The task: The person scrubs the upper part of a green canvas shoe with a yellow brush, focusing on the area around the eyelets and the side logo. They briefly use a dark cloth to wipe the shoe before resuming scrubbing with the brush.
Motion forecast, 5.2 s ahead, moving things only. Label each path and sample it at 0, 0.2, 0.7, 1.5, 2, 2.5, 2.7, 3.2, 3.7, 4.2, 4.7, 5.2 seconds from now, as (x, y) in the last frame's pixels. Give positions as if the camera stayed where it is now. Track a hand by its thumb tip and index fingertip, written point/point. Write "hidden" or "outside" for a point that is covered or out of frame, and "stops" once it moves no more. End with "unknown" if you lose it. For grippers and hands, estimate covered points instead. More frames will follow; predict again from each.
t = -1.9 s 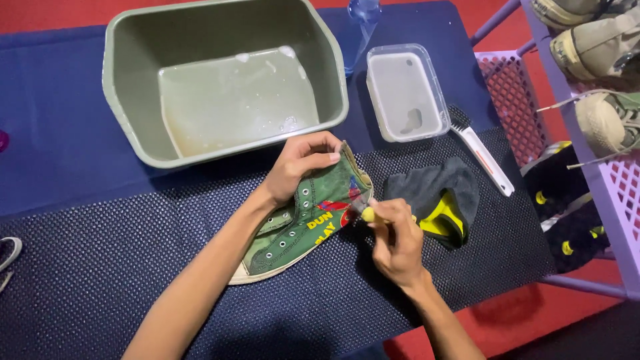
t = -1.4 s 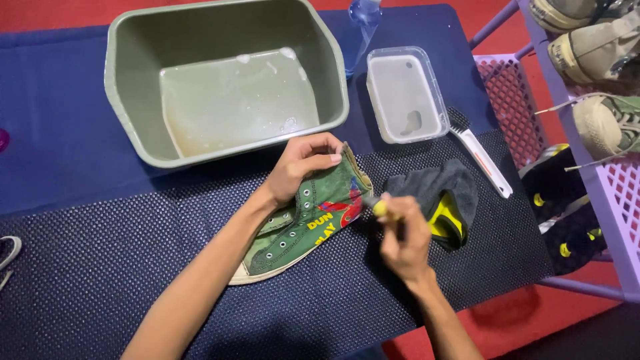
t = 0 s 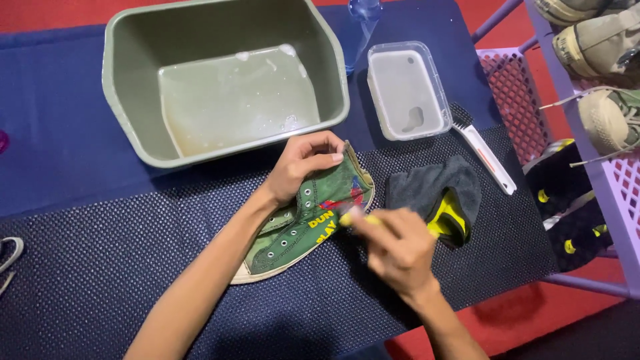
yellow-handled brush: (372, 221) (364, 223) (371, 213) (362, 210) (366, 211) (376, 196) (381, 190) (379, 193) (380, 193) (384, 195) (377, 201) (414, 163)
right hand: (376, 225)/(354, 221) (363, 226)/(343, 220) (368, 215)/(351, 208) (354, 210)/(341, 204) (359, 210)/(346, 204) (365, 186)/(357, 174) (372, 182)/(368, 170) (366, 185)/(363, 170) (361, 186)/(365, 168) (362, 189)/(369, 169) (358, 195)/(360, 178) (391, 162)/(366, 156)

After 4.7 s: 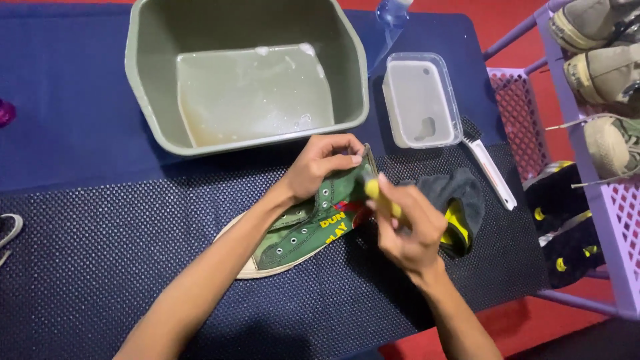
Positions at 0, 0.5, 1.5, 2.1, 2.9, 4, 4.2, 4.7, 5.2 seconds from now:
yellow-handled brush: (392, 205) (432, 169) (444, 145) (419, 164) (412, 167) (447, 160) (438, 165) (439, 167) (429, 171)
right hand: (372, 197)/(377, 181) (409, 166)/(385, 159) (426, 162)/(374, 147) (383, 183)/(347, 173) (367, 181)/(339, 178) (433, 173)/(378, 158) (400, 174)/(365, 168) (410, 177)/(367, 169) (392, 184)/(360, 174)

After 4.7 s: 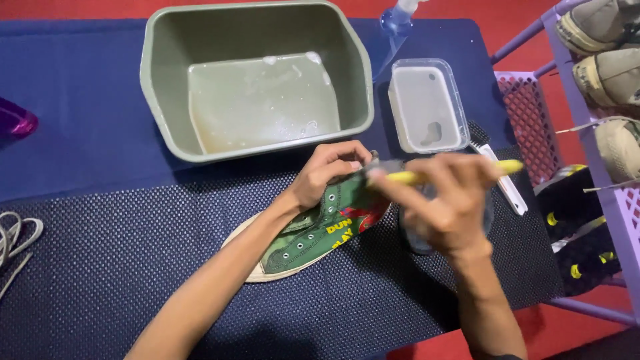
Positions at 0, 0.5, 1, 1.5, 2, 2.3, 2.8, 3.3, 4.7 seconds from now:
yellow-handled brush: (446, 173) (435, 177) (452, 180) (444, 180) (425, 182) (418, 183) (400, 184) (402, 196) (399, 190)
left hand: (358, 167)/(368, 172) (357, 167)/(368, 172) (360, 169)/(369, 173) (359, 167)/(368, 171) (350, 160)/(368, 174) (354, 158)/(373, 174) (354, 152)/(376, 172) (354, 158)/(375, 170) (356, 163)/(375, 173)
right hand: (416, 182)/(374, 173) (399, 189)/(367, 178) (420, 189)/(380, 180) (405, 190)/(370, 179) (394, 187)/(359, 188) (383, 196)/(352, 184) (370, 205)/(343, 191) (373, 208)/(343, 206) (370, 202)/(339, 192)

